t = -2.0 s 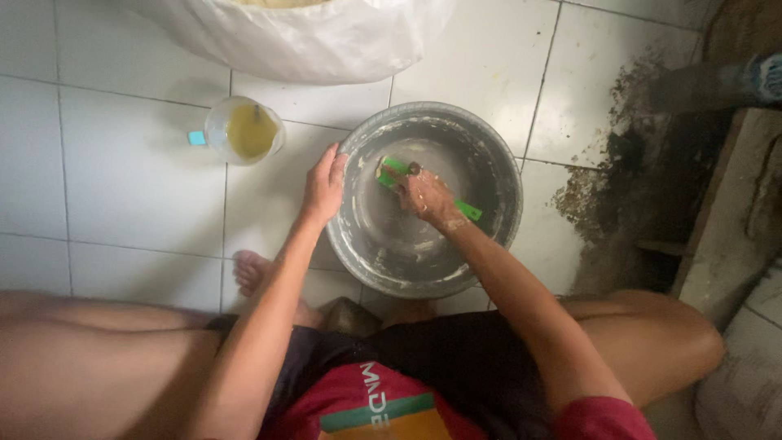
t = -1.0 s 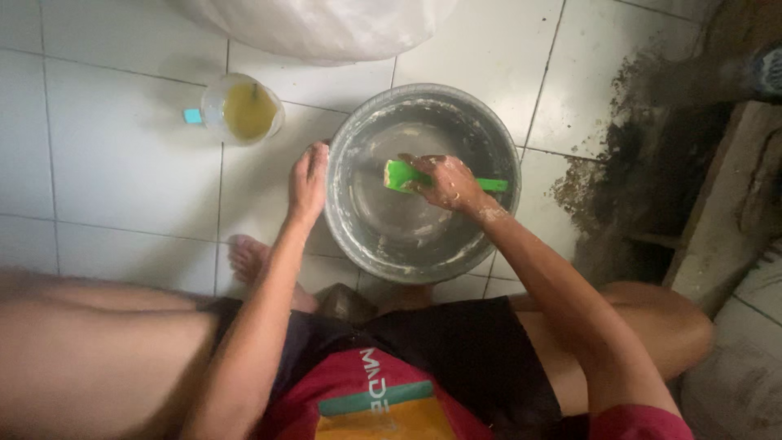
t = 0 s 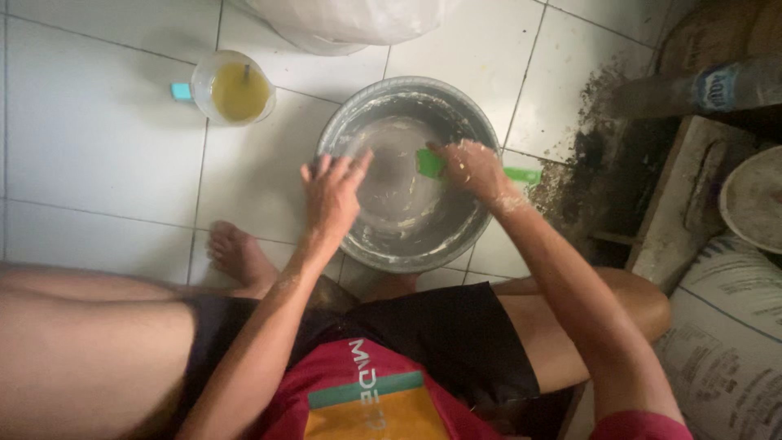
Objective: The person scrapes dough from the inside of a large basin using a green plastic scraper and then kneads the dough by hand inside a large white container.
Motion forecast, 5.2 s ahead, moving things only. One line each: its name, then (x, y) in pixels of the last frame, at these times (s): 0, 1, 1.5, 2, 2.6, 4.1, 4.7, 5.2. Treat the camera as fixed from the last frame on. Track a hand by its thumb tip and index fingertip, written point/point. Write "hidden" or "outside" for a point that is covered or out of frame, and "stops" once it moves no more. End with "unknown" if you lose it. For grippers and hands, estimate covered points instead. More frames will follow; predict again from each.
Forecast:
green plastic scraper: (467, 169) (413, 204) (405, 154) (399, 154) (404, 153) (387, 151) (397, 151) (389, 179)
left hand: (354, 178)/(367, 159) (345, 163)/(317, 123) (332, 172)/(318, 140) (331, 183)/(315, 155) (322, 178)/(289, 157) (319, 172)/(305, 141) (321, 172)/(303, 138) (324, 175)/(312, 141)
right hand: (439, 162)/(430, 145) (417, 211)/(410, 189) (397, 175)/(402, 149) (388, 170)/(401, 140) (402, 162)/(394, 121) (379, 166)/(382, 150) (390, 170)/(402, 127) (379, 189)/(377, 162)

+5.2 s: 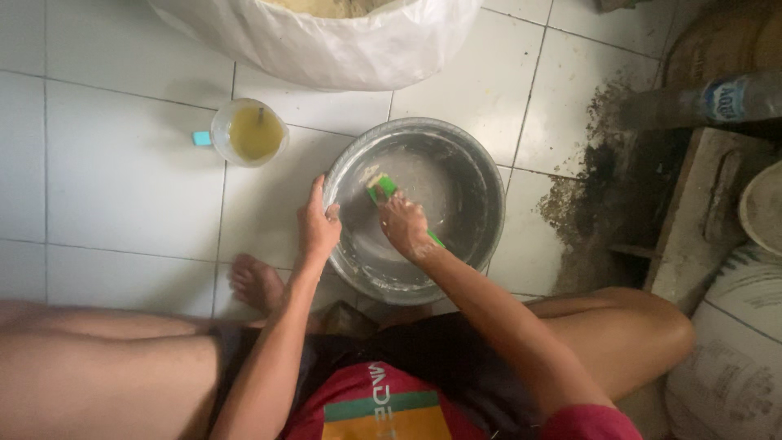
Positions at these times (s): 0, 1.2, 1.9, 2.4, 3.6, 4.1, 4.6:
grey plastic basin: (413, 211) (417, 206) (426, 200) (409, 213) (423, 197) (420, 203) (421, 215)
green plastic scraper: (397, 205) (417, 186) (404, 170) (408, 186) (402, 171) (392, 158) outside
left hand: (335, 207)/(322, 176) (356, 172)/(338, 142) (378, 141)/(374, 124) (332, 166)/(324, 155) (348, 167)/(338, 145) (344, 178)/(331, 160) (345, 197)/(332, 182)
right hand: (388, 216)/(385, 190) (409, 203)/(410, 166) (393, 191)/(396, 156) (399, 203)/(402, 165) (383, 182)/(381, 151) (381, 185)/(374, 147) outside

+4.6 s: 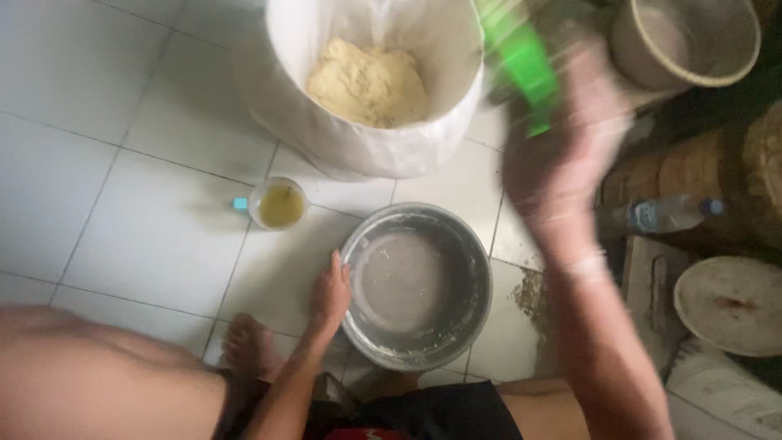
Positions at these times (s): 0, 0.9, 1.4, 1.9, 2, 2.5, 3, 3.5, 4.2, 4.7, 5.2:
grey plastic basin: (414, 286) (416, 291) (415, 294) (405, 266) (404, 264) (417, 253) (409, 244) (411, 248) (414, 245) (386, 252) (399, 274)
green plastic scraper: (523, 59) (439, 13) (450, 104) (476, 141) (475, 161) (467, 260) (468, 250) (443, 273) (414, 279) (430, 280) (437, 320)
left hand: (347, 267)/(336, 254) (350, 270)/(338, 256) (349, 275)/(337, 261) (341, 263)/(323, 252) (341, 265)/(336, 255) (358, 268)/(391, 231) (360, 281)/(402, 244) (358, 282)/(395, 245) (341, 281)/(373, 243) (317, 280)/(308, 271) (332, 278)/(323, 285)
right hand: (556, 79)/(524, 61) (462, 32)/(442, 13) (443, 117)/(412, 91) (467, 153)/(475, 126) (470, 188)/(482, 148) (450, 258)/(444, 243) (422, 252)/(423, 236) (422, 279)/(427, 274) (392, 282)/(399, 282) (402, 291)/(395, 286) (402, 342)/(394, 329)

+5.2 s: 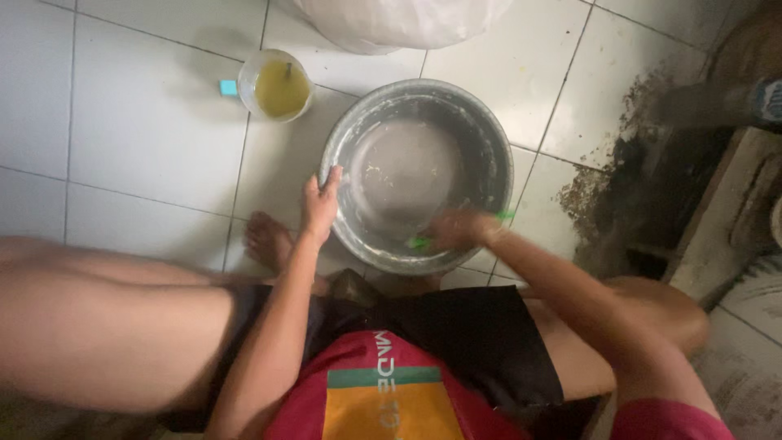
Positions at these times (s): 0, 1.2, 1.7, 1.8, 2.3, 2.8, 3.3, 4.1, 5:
grey plastic basin: (417, 177) (419, 170) (421, 171) (413, 171) (418, 170) (420, 144) (408, 152) (412, 163) (405, 137)
green plastic scraper: (455, 231) (369, 180) (357, 198) (356, 169) (354, 182) (356, 184) (360, 199) (359, 158) (332, 146)
left hand: (339, 179)/(331, 185) (330, 178)/(342, 179) (331, 145)/(320, 140) (327, 151)/(316, 148) (328, 151)/(321, 148) (329, 154)/(335, 158) (323, 140)/(323, 143) (321, 156)/(330, 167) (308, 138)/(314, 139)
right hand: (414, 251)/(407, 237) (364, 193)/(353, 163) (364, 197)/(350, 166) (360, 188)/(354, 156) (355, 188)/(353, 160) (353, 174)/(360, 141) (370, 208)/(345, 185) (351, 171)/(349, 143) (337, 166)/(335, 130)

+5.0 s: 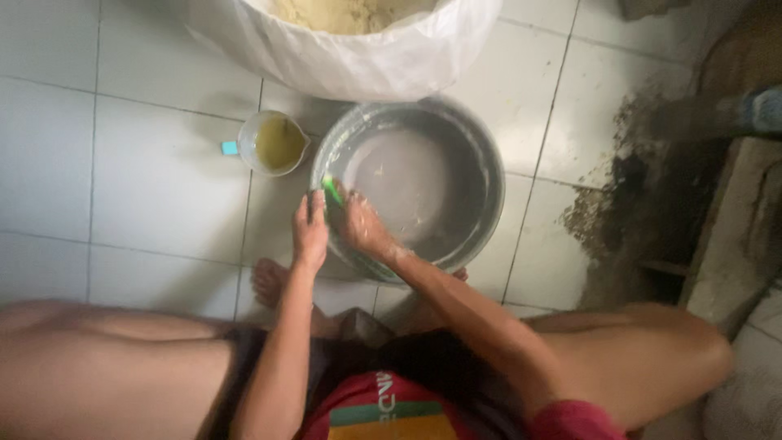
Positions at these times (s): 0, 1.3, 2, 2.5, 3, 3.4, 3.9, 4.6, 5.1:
grey plastic basin: (408, 189) (410, 220) (419, 223) (419, 216) (419, 214) (422, 214) (423, 217) (420, 209) (428, 214)
green plastic scraper: (341, 202) (356, 208) (355, 239) (401, 226) (389, 231) (370, 225) (360, 232) (406, 200) outside
left hand: (317, 200)/(323, 198) (324, 199)/(324, 199) (331, 205)/(335, 206) (331, 209)/(336, 205) (332, 210)/(339, 209) (335, 210)/(342, 207) (334, 211)/(336, 209) (336, 209)/(337, 203) (347, 205)/(345, 210)
right hand: (346, 220)/(343, 187) (365, 239)/(347, 216) (355, 225)/(352, 201) (387, 221)/(383, 201) (378, 225)/(379, 196) (374, 236)/(366, 213) (372, 235)/(367, 210) (405, 208)/(402, 185) outside

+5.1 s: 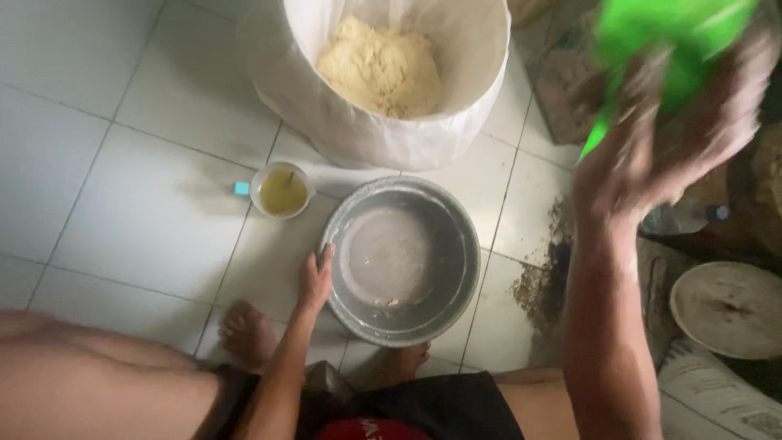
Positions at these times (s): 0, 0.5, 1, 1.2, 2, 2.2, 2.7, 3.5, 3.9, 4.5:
green plastic scraper: (654, 55) (486, 46) (507, 88) (543, 106) (497, 29) (566, 55) (465, 49) (547, 121) (549, 101) (514, 56)
left hand: (330, 247)/(323, 253) (334, 253)/(327, 253) (334, 255)/(330, 255) (339, 254)/(333, 262) (345, 252)/(339, 256) (346, 252)/(338, 260) (342, 254)/(333, 253) (344, 256)/(336, 267) stops
right hand: (648, 76)/(705, 39) (476, 83)/(471, 66) (477, 86)/(443, 61) (497, 114)/(462, 97) (518, 48)/(480, 18) (522, 53)/(528, 51) (462, 62)/(453, 43) (535, 120)/(487, 101) (540, 111)/(519, 71) (519, 68)/(515, 33)

